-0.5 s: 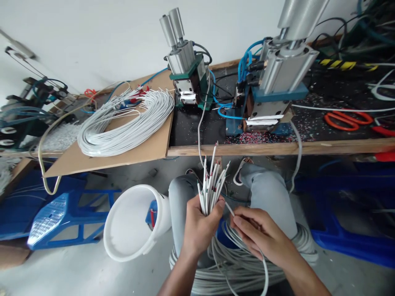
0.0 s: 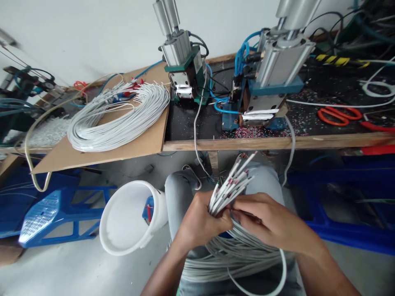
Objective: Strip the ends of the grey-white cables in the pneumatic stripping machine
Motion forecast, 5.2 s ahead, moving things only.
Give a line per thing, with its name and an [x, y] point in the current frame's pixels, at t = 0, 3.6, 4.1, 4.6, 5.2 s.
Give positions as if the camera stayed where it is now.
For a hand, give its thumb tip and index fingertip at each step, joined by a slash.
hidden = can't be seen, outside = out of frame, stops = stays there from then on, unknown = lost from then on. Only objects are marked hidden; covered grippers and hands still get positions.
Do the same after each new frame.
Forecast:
bundle of grey-white cables: [219, 204] hidden [206, 187] [199, 187] [205, 190]
single grey-white cable: [283, 259] [257, 168] [235, 217] [248, 219] hidden
right hand: [236, 212]/[239, 223] [261, 129]/[260, 118] [232, 210]/[228, 202] [241, 199]/[236, 187] [244, 179]/[241, 182]

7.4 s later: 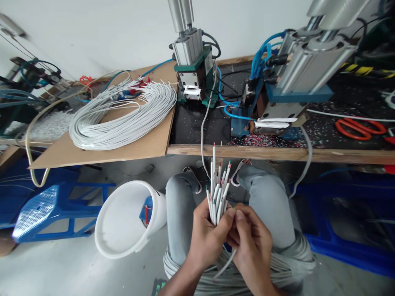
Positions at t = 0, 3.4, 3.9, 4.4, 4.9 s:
bundle of grey-white cables: [217, 207] [205, 199] [216, 202] [213, 205] [214, 209]
single grey-white cable: [231, 259] [241, 237] hidden hidden hidden
single grey-white cable: hidden hidden [232, 206] [238, 253] [242, 252]
left hand: [232, 206]/[227, 215] [217, 198]/[223, 202] [230, 202]/[228, 212] [230, 203]/[226, 212] [230, 212]/[231, 214]
right hand: [236, 214]/[231, 219] [247, 206]/[243, 196] [238, 207]/[230, 200] [238, 208]/[234, 216] [234, 218]/[229, 219]

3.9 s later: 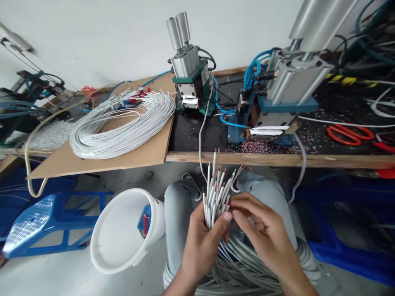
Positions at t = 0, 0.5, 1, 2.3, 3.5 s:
bundle of grey-white cables: [214, 210] [212, 213] [213, 217] [212, 213] [188, 164]
single grey-white cable: [230, 214] [238, 263] [241, 263] [230, 261] [264, 182]
left hand: [229, 209]/[227, 220] [228, 211]/[225, 220] [229, 220]/[230, 222] [226, 212]/[226, 220] [205, 162]/[204, 173]
right hand: [236, 214]/[229, 207] [236, 216]/[233, 224] [233, 226]/[228, 227] [231, 220]/[226, 220] [274, 150]/[271, 138]

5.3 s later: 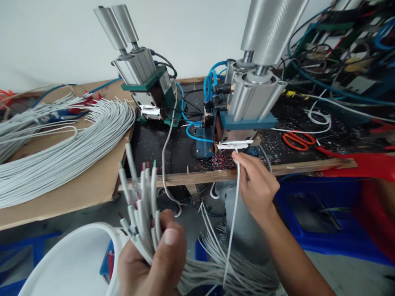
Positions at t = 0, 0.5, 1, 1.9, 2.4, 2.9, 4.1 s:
bundle of grey-white cables: hidden [166, 262] [161, 280] [175, 289] [178, 291] [188, 285] [179, 279]
single grey-white cable: [235, 210] [224, 258] outside hidden hidden hidden hidden

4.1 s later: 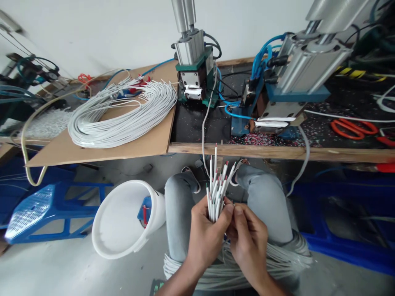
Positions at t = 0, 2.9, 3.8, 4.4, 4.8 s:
bundle of grey-white cables: [215, 204] [214, 159] [210, 202] [222, 203] [202, 192]
single grey-white cable: [228, 249] [263, 174] hidden hidden hidden
single grey-white cable: hidden hidden hidden [237, 192] [256, 237]
left hand: [231, 204]/[229, 209] [237, 154]/[231, 159] [227, 199]/[229, 200] [236, 205]/[238, 202] [217, 191]/[219, 196]
right hand: [234, 212]/[231, 228] [269, 154]/[270, 140] unknown

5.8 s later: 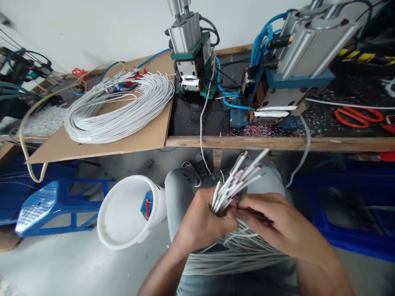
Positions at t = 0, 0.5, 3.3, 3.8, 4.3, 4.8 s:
bundle of grey-white cables: [223, 199] [213, 197] hidden [209, 190] [206, 189] [216, 189]
single grey-white cable: [256, 238] [235, 237] [262, 161] [243, 233] [255, 231] hidden
left hand: [230, 210]/[231, 213] [229, 197]/[226, 200] unknown
right hand: [238, 216]/[238, 218] [231, 204]/[226, 206] [271, 136]/[272, 121] [239, 226]/[231, 221] [251, 206]/[249, 194] [233, 204]/[223, 198]

